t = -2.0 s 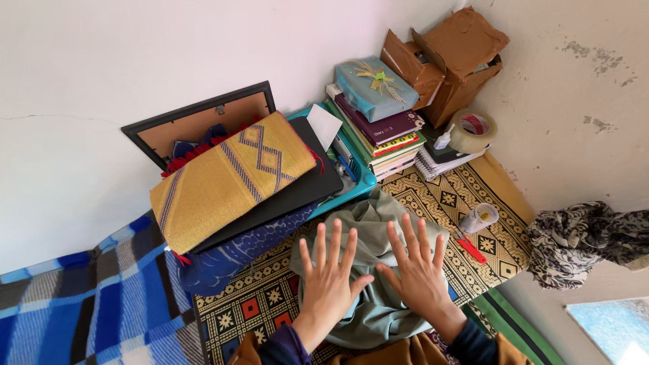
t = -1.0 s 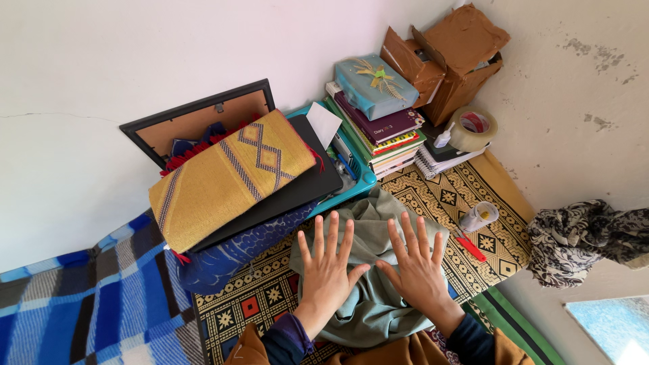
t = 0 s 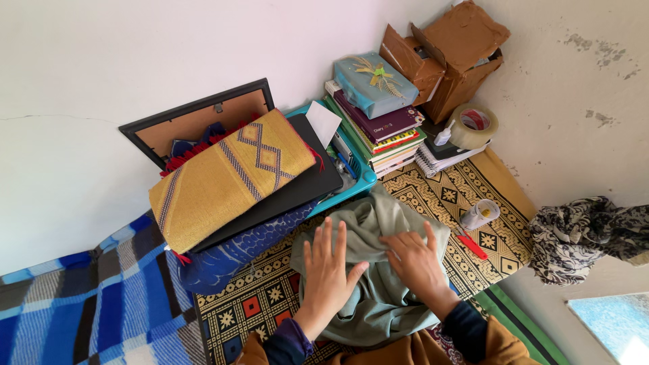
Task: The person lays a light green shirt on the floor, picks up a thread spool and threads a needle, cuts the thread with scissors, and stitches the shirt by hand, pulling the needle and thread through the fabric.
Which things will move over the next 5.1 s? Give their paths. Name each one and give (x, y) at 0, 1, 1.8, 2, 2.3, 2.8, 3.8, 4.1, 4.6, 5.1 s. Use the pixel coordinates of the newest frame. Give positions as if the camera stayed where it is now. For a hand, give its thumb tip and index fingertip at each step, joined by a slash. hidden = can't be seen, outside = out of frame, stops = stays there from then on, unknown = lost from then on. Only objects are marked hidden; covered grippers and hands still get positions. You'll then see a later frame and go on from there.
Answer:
light green shirt: (371, 268) (374, 268) (371, 264) (369, 261) (372, 264) (376, 265) (374, 267) (380, 268) stops
left hand: (366, 264)/(339, 223) (349, 235)/(348, 210) (377, 300)/(370, 287) (372, 260)/(374, 252) (346, 216)/(363, 213) (349, 213)/(342, 224) (339, 228)/(344, 238) (339, 206)/(346, 214) (366, 270)/(353, 267) (342, 281)/(331, 270)
right hand: (387, 254)/(382, 238) (378, 265)/(385, 234) (388, 254)/(388, 242) (379, 258)/(386, 241) (371, 273)/(383, 256) (441, 252)/(440, 245) (387, 250)/(394, 229) (407, 261)/(413, 243) (434, 271)/(440, 269) (354, 238)/(356, 212)

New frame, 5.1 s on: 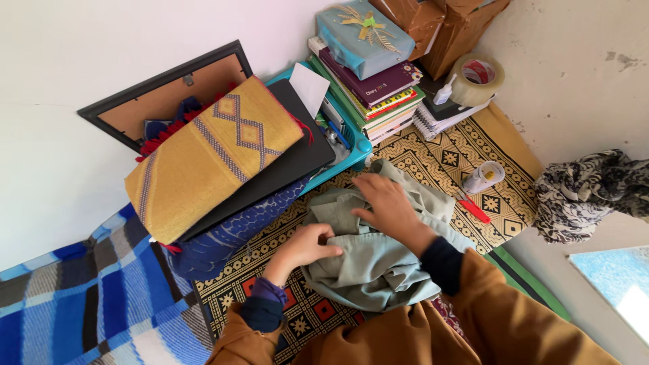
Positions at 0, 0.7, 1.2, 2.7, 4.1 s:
left hand: (343, 252)/(331, 242) (321, 212)/(342, 223) (306, 194)/(310, 196) (323, 209)/(326, 217) (381, 229)/(381, 226)
right hand: (353, 210)/(353, 183) (369, 229)/(339, 216) (419, 230)/(402, 195) (389, 239)/(394, 200) (452, 194)/(494, 170)

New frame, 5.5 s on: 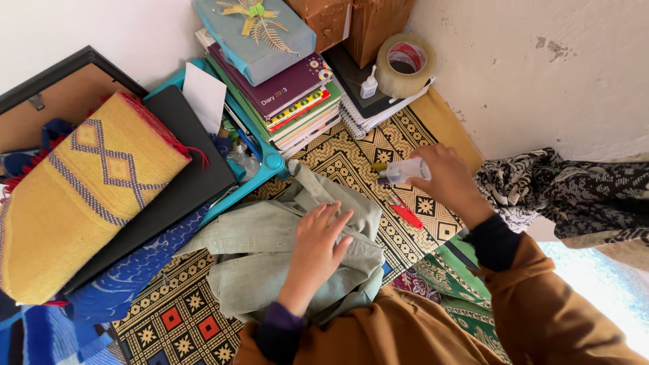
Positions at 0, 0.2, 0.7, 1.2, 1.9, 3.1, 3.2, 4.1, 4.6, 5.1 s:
small translucent plastic cup: (408, 171) (422, 172) (439, 160) (426, 150) (433, 157) stops
white thread spool: (389, 173) (394, 174) (394, 178) (394, 178) (394, 178) (389, 170) (389, 175) (408, 201) (426, 218) (382, 214)
yellow thread spool: (380, 166) (385, 166) (385, 166) (385, 166) (385, 166) (381, 168) (378, 171) (343, 180) (375, 155) (384, 150)
left hand: (351, 239)/(349, 211) (352, 249)/(348, 215) (347, 261)/(337, 241) (358, 246)/(346, 213) (355, 248)/(340, 234) (357, 231)/(348, 206) (354, 224)/(347, 205) (353, 184)/(354, 180) (373, 166)/(361, 147) (383, 214)/(387, 204)
right hand: (410, 183)/(413, 158) (423, 184)/(430, 158) (451, 155)/(434, 160) (426, 143)/(436, 137) (407, 160)/(441, 137) (387, 171)/(388, 160) (389, 168)/(387, 158) (419, 196)/(407, 189) (434, 218)/(426, 205) (393, 213)/(388, 211)

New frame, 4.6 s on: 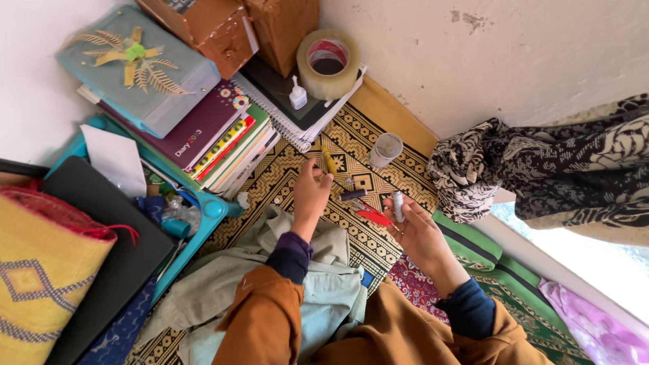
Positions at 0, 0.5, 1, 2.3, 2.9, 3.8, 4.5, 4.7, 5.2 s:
white thread spool: (399, 207) (354, 216) (302, 215) (308, 215) (313, 215) (288, 235) (287, 256) (261, 272) (209, 318)
thin sewing needle: hidden hidden hidden hidden hidden hidden hidden (291, 257) (282, 267)
left hand: (333, 169)/(316, 152) (355, 216)/(356, 204) (298, 212)/(300, 203) (307, 212)/(310, 202) (307, 218)/(309, 205) (298, 244)/(287, 229) (284, 263)/(283, 244) (244, 275)/(259, 260) (194, 309)/(213, 305)
right hand: (406, 205)/(396, 193) (364, 213)/(359, 211) (359, 178)/(354, 179) (361, 177)/(364, 174) (361, 176)/(366, 174) (313, 243)/(309, 233) (312, 244)/(310, 244) (301, 249)/(299, 254) (274, 275)/(280, 290)

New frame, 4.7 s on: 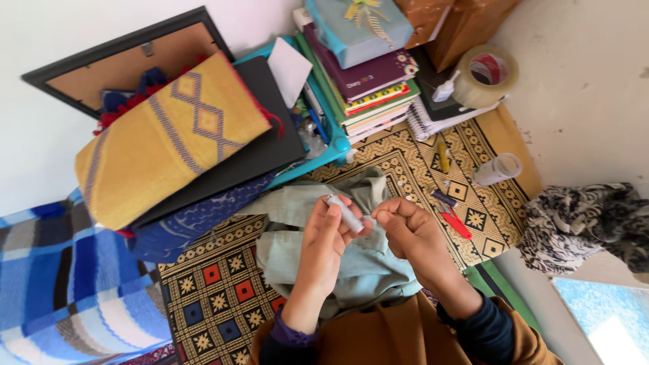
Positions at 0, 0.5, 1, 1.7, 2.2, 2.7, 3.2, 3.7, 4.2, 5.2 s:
white thread spool: (345, 214) (286, 228) (290, 243) (266, 242) (276, 244) (279, 243) (282, 234) (271, 244) (275, 243) (277, 241)
thin sewing needle: (369, 218) (363, 220) (355, 225) hidden hidden hidden hidden hidden (329, 224) (334, 224)
left hand: (333, 208)/(346, 205) (280, 214)/(293, 221) (319, 242)/(318, 227) (296, 234)/(299, 232) (308, 236)/(310, 231) (310, 237)/(312, 235) (293, 227)/(298, 234) (298, 232)/(301, 233) (303, 233)/(308, 234) (303, 232)/(309, 233)
right hand: (383, 215)/(377, 219) (352, 223)/(350, 238) (341, 229)/(342, 243) (366, 203)/(360, 218) (325, 231)/(322, 221) (329, 232)/(328, 226) (356, 213)/(344, 219) (352, 217)/(338, 220) (326, 231)/(326, 224) (348, 218)/(338, 220)

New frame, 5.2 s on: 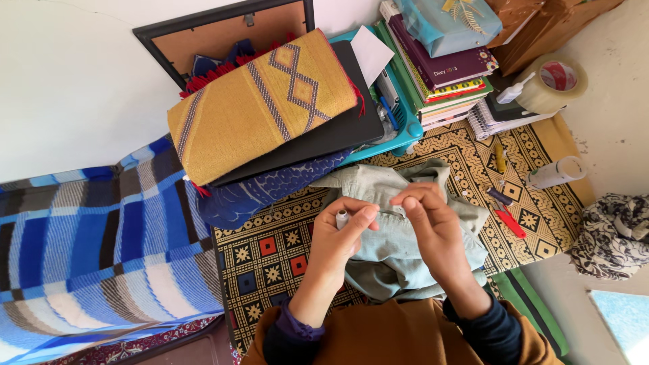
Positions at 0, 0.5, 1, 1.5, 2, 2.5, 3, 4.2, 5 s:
thin sewing needle: (396, 208) (387, 208) (389, 207) (386, 209) (383, 214) stops
right hand: (412, 203)/(400, 204) (409, 208)/(399, 204) (398, 218)/(397, 213) (398, 219)/(397, 215) (393, 224)/(393, 217) stops

